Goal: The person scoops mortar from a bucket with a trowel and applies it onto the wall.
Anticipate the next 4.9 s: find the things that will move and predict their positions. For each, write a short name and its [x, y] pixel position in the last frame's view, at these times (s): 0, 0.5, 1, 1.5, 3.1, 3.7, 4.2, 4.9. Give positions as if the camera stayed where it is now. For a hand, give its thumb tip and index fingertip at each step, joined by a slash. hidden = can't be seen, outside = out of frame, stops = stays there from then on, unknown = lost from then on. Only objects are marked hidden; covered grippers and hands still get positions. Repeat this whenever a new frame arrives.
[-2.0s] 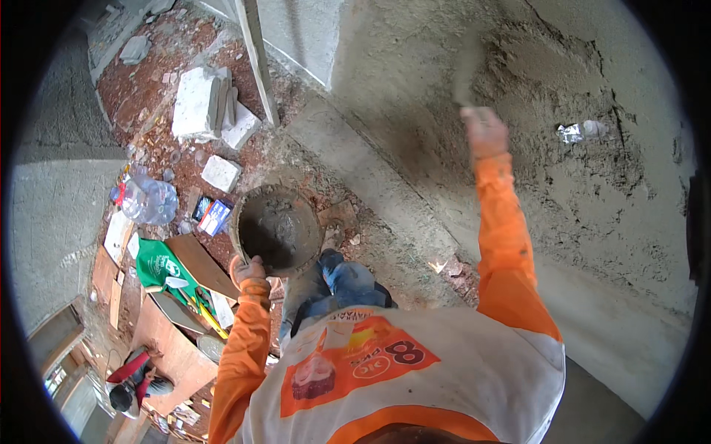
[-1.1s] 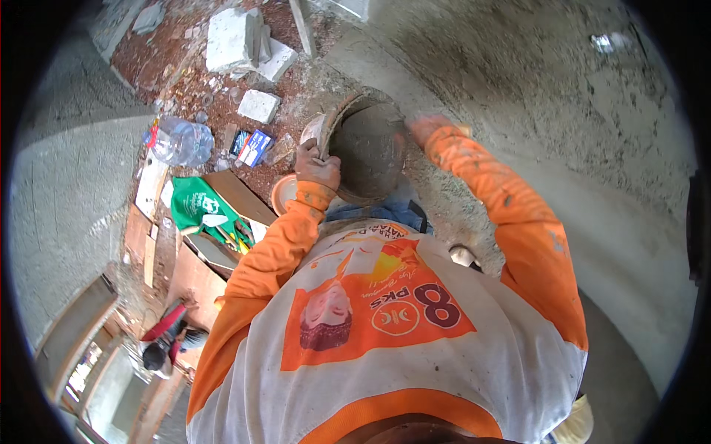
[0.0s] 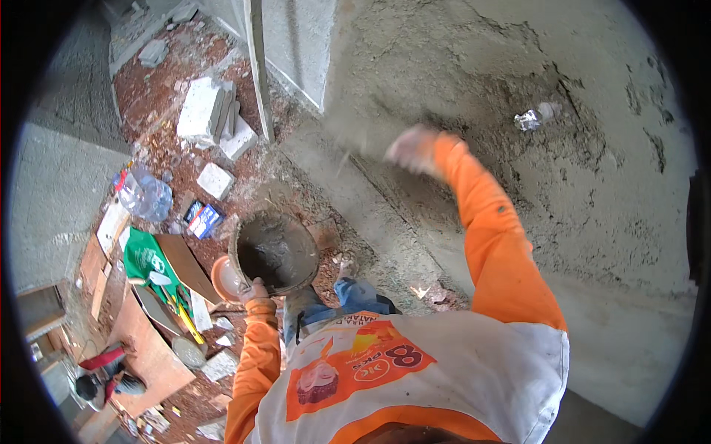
steel trowel with wooden handle: [353, 138] [368, 190] [394, 163] [422, 120] [353, 261] [350, 230] [340, 231] [347, 204]
mortar-coated bucket: [274, 252] [279, 270] [302, 269] [317, 248] [348, 265] [338, 230] [282, 265] [333, 246]
left hand: [258, 280]/[251, 277] [268, 297]/[262, 297] [285, 296]/[275, 292] [297, 273]/[288, 275] [334, 277]/[320, 260] [316, 254]/[300, 253] [268, 287]/[261, 284] [320, 263]/[301, 244]
right hand: [398, 150]/[400, 155] [383, 203]/[386, 198] [413, 178]/[421, 176] [442, 163]/[449, 158] [372, 273]/[371, 262] [378, 248]/[383, 243] [385, 236]/[388, 235] [372, 236]/[368, 226]

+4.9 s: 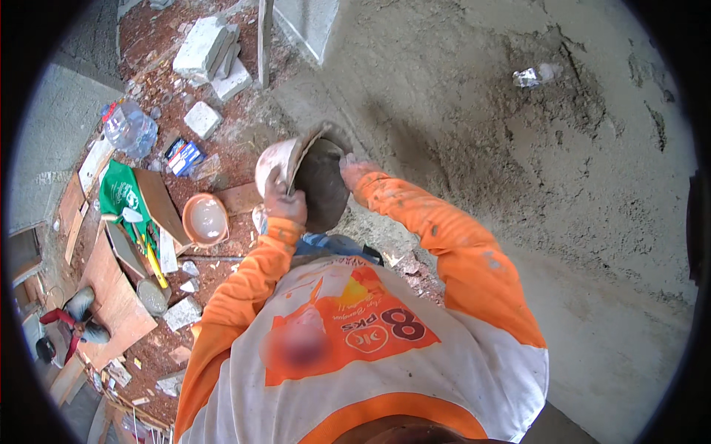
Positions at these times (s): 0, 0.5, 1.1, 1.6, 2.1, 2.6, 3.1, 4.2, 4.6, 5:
steel trowel with wooden handle: [332, 140] [321, 149] [305, 161] [517, 41] [334, 117] [308, 144] [305, 180] [587, 40] [282, 143] [240, 138]
mortar-coated bucket: [309, 178] [327, 168] [298, 173] [263, 189] [307, 161] [307, 121] [312, 157] [227, 181] [263, 126] [240, 109]
left hand: [292, 193]/[276, 170] [312, 185]/[312, 164] [271, 190]/[269, 190] [242, 211]/[233, 205] [284, 174]/[270, 151] [260, 149]/[254, 130] [286, 159]/[281, 130] [203, 197]/[197, 183] [225, 147]/[223, 136] [204, 125]/[205, 101]
right hand: [352, 177]/[350, 167] [354, 190]/[351, 190] [346, 188]/[352, 178] [500, 67]/[496, 75] [357, 153]/[359, 143] [354, 150]/[347, 135] [331, 196]/[329, 189] [546, 80]/[537, 80] [314, 172]/[311, 173] [270, 135]/[272, 127]

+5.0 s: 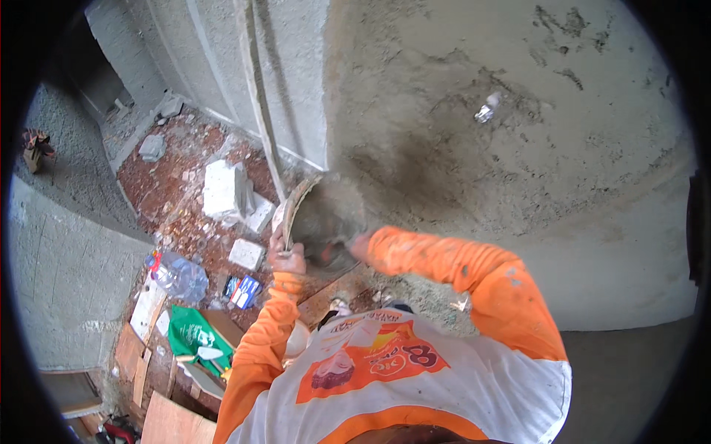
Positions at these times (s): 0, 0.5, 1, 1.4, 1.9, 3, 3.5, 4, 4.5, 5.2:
steel trowel with wooden handle: [325, 246] [316, 201] [280, 198] [292, 195] [243, 163] [278, 133] [441, 32] [310, 150] [318, 146] [322, 116]
mortar-coated bucket: [322, 224] [308, 212] [268, 220] [256, 194] [234, 150] [268, 206] [286, 214] [303, 162] [290, 153] [291, 151]
left hand: [298, 243]/[290, 226] [279, 236]/[275, 219] [253, 247]/[246, 233] [250, 210]/[247, 209] [210, 171]/[209, 164] [247, 220]/[247, 220] [262, 230]/[260, 234] [272, 190]/[267, 178] [264, 176]/[253, 161] [252, 174]/[247, 159]
right hand: [349, 236]/[346, 230] [353, 231]/[349, 222] [309, 225]/[309, 221] [302, 191]/[306, 186] [266, 178]/[272, 178] [333, 127]/[341, 129] [456, 77]/[450, 81] [335, 163]/[331, 155] [343, 161]/[334, 150] [371, 138]/[370, 127]

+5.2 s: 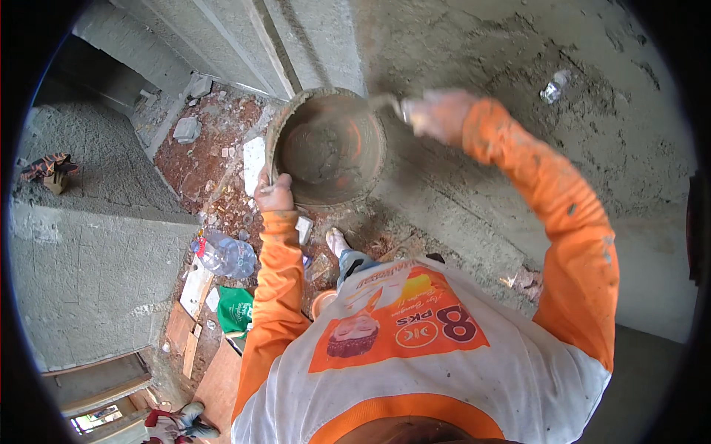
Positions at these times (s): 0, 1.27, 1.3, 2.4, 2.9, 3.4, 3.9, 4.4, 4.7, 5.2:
steel trowel with wooden handle: [358, 107] hidden hidden [345, 155] [360, 147] [383, 208] [381, 150] [369, 191] [566, 4] [458, 236]
mortar-coated bucket: [327, 147] [329, 129] [329, 133] [337, 142] [350, 149] [387, 168] [351, 194] [328, 221] [326, 220] [313, 227]
left hand: [285, 178]/[277, 161] [309, 163]/[301, 145] [309, 167]/[302, 149] [297, 158]/[291, 135] [309, 161]/[306, 141] [360, 157]/[359, 140] [330, 212]/[327, 208] [306, 243]/[304, 244] [305, 243]/[305, 247] [294, 240]/[297, 240]
right hand: [420, 131]/[416, 116] [363, 143]/[365, 139] [362, 150]/[362, 149] [407, 162]/[402, 143] [408, 158]/[404, 150] [406, 204]/[406, 195] [431, 167]/[438, 156] [457, 178]/[458, 157] [561, 58]/[557, 60] [471, 244]/[473, 245]

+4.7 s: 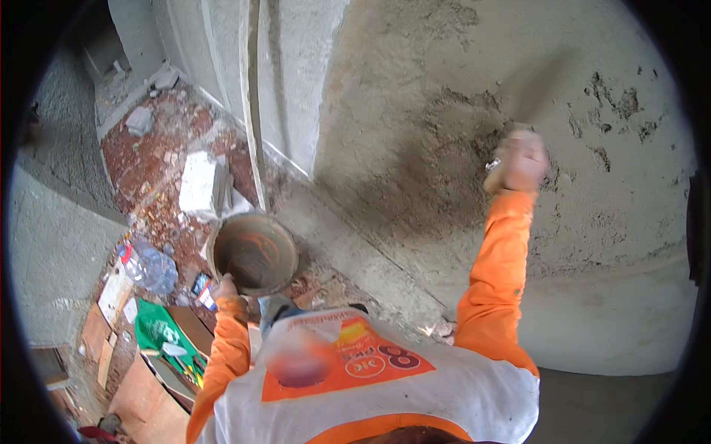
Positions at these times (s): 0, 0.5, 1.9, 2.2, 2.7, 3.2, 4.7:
steel trowel with wooden handle: [539, 89] [380, 285] hidden [354, 250] [278, 335] [275, 368] outside
mortar-coated bucket: [253, 254] [240, 259] [283, 379] [327, 427] outside outside hidden
left hand: [231, 274]/[230, 277] [220, 269]/[223, 270] [291, 391]/[298, 388] [334, 435]/[334, 427] outside outside [215, 434]/[213, 432]
right hand: [516, 139]/[512, 139] [393, 293]/[395, 294] [367, 257]/[368, 248] [342, 259]/[346, 256] [299, 331]/[301, 322] [296, 363]/[291, 348] outside

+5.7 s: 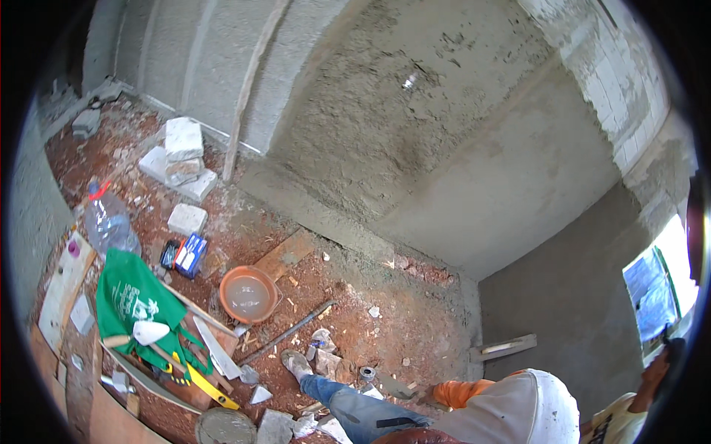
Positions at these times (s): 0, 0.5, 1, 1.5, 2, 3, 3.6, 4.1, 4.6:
steel trowel with wooden handle: [397, 388] [398, 385] [405, 363] [423, 367] [442, 300] [462, 250] [429, 227] [404, 240] [356, 187]
mortar-coated bucket: [226, 428] [249, 411] [287, 304] [306, 244] [288, 267] [406, 224] [431, 201] [362, 204] [341, 150]
left hand: [222, 423]/[224, 424] [268, 422]/[253, 409] [284, 321]/[278, 313] [306, 243]/[302, 240] [279, 243]/[280, 254] [397, 204]/[406, 206] [430, 181]/[437, 186] [358, 182]/[365, 184] [336, 127]/[345, 129]
right hand: [419, 402]/[417, 398] [409, 398]/[406, 395] [412, 386]/[413, 387] [426, 386]/[426, 391] [444, 314]/[446, 320] [468, 259]/[468, 263] [442, 237]/[437, 235] [414, 250]/[415, 251] [367, 193]/[367, 201]

